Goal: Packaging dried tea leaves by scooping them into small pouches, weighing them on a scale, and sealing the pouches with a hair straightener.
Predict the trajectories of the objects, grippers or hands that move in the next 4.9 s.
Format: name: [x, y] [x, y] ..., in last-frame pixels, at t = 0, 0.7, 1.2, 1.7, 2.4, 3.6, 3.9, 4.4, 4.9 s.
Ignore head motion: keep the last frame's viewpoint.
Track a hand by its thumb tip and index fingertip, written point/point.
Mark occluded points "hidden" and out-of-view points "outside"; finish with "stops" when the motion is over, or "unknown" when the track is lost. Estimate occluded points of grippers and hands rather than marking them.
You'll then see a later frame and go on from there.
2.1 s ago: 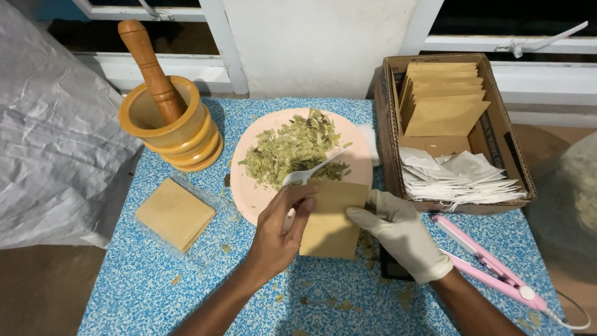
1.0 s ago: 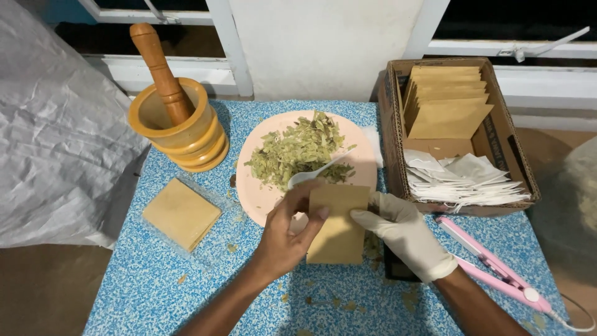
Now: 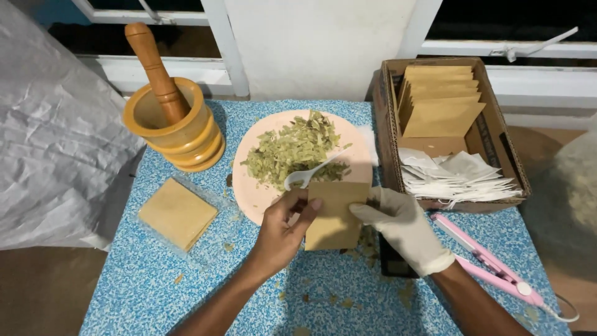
brown paper pouch: [336, 216] [335, 210] [335, 210] [334, 210] [333, 209] [331, 206] [333, 207] [416, 162] [459, 98]
left hand: [318, 200]/[321, 206] [313, 197]/[316, 204] [313, 203]/[316, 201] [312, 201]/[316, 201] [310, 199]/[314, 200] [308, 197]/[314, 200] [312, 200]/[315, 198] [377, 173]/[379, 171] [445, 98]/[444, 101]
right hand: [347, 209]/[346, 203] [342, 205]/[340, 198] [355, 205]/[348, 201] [356, 206]/[348, 197] [356, 206]/[348, 198] [354, 205]/[352, 207] [364, 200]/[361, 165] [446, 142]/[441, 129] [475, 109]/[470, 82]

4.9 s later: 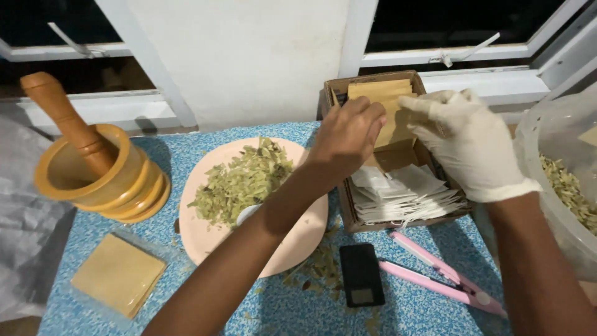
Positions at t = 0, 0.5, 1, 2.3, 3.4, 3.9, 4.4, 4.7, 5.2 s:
brown paper pouch: [392, 119] [394, 130] [391, 133] [390, 130] [388, 135] stops
white tea bag: hidden hidden hidden hidden [375, 171] [369, 162] [350, 189] [316, 215] [297, 238]
left hand: [381, 119]/[381, 120] [382, 122]/[387, 121] [367, 122]/[379, 122] [362, 142]/[366, 138] [362, 174]/[364, 167] [360, 172]/[363, 156] [334, 189]/[338, 161] [306, 215]/[313, 210] [281, 233]/[279, 229]
right hand: [409, 128]/[401, 103] [413, 126]/[398, 114] [407, 131]/[395, 123] [397, 168]/[389, 159] [382, 181]/[379, 182] [390, 157]/[388, 157] [374, 178]/[376, 187] [323, 220]/[323, 201] [312, 232]/[306, 217]

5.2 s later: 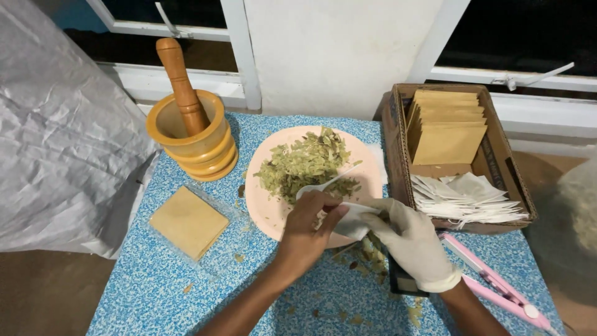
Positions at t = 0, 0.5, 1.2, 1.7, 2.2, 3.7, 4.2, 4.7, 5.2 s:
white tea bag: [355, 220] [357, 228] [357, 228] [357, 229] [361, 234] stops
left hand: [344, 212]/[342, 209] [346, 221]/[346, 214] [347, 223]/[342, 220] [350, 226]/[344, 223] [352, 231]/[346, 226] [355, 234]/[353, 228] [353, 228]/[348, 222] stops
right hand: [370, 218]/[363, 205] [372, 223]/[367, 217] [378, 224]/[368, 213] [375, 224]/[367, 215] [372, 225]/[366, 216] [373, 228]/[370, 214] [366, 220]/[369, 207] [372, 220]/[372, 209] [367, 225]/[370, 212]

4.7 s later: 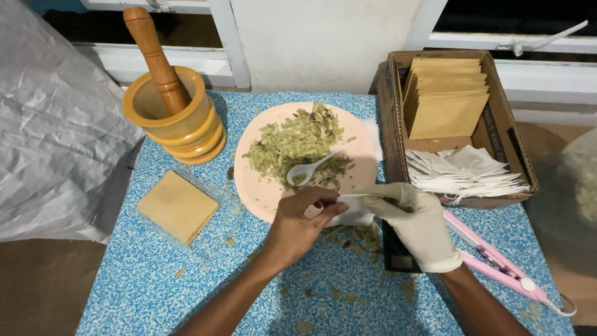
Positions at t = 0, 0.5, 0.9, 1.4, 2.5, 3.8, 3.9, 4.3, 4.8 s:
right hand: [363, 199]/[363, 187] [358, 204]/[361, 191] [360, 205]/[363, 191] [361, 202]/[362, 191] [356, 206]/[356, 191] [354, 205]/[357, 191] [357, 205]/[359, 190] [353, 208]/[359, 186] [357, 197]/[360, 185]

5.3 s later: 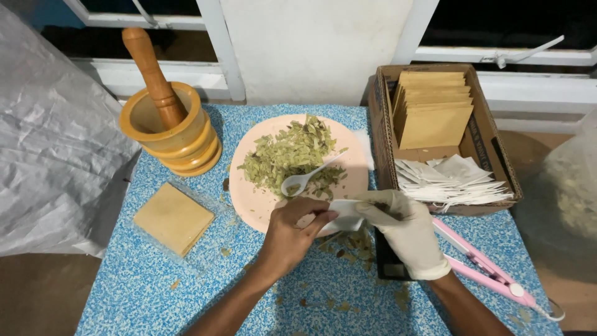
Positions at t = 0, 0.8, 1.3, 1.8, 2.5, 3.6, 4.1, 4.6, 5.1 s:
white tea bag: [345, 215] [350, 216] [352, 219] [348, 213] [356, 222] [352, 234] stops
pink hair straightener: [483, 267] [462, 254] [435, 251] [373, 214] [377, 225] stops
left hand: [332, 212]/[330, 207] [335, 220]/[333, 208] [335, 222]/[335, 211] [329, 219]/[332, 208] [334, 227]/[339, 221] [334, 228]/[341, 220] [336, 227]/[341, 220] [335, 227]/[340, 221] [341, 231]/[343, 221]
right hand: [352, 207]/[356, 195] [443, 272]/[462, 229] [414, 270]/[438, 225] [356, 241]/[371, 177] [355, 246]/[354, 202] [357, 231]/[346, 217] [360, 230]/[346, 223] [360, 237]/[351, 216] [365, 239]/[359, 215]

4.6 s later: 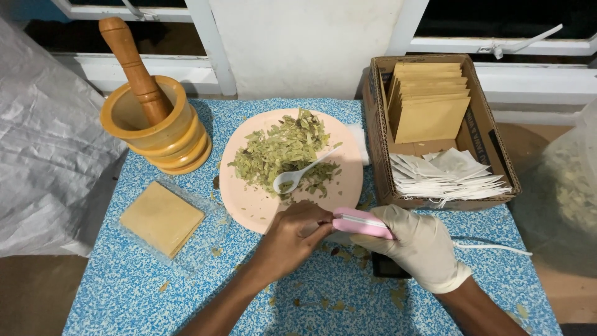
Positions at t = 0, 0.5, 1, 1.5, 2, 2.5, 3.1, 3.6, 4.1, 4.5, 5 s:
right hand: [355, 236]/[345, 214] [360, 238]/[354, 213] [363, 236]/[349, 212] [367, 226]/[346, 214] [360, 236]/[376, 213] [356, 240]/[383, 218] [364, 233]/[356, 219] [363, 233]/[369, 212] [359, 238]/[370, 212] [360, 239]/[384, 217] [361, 238]/[387, 218]

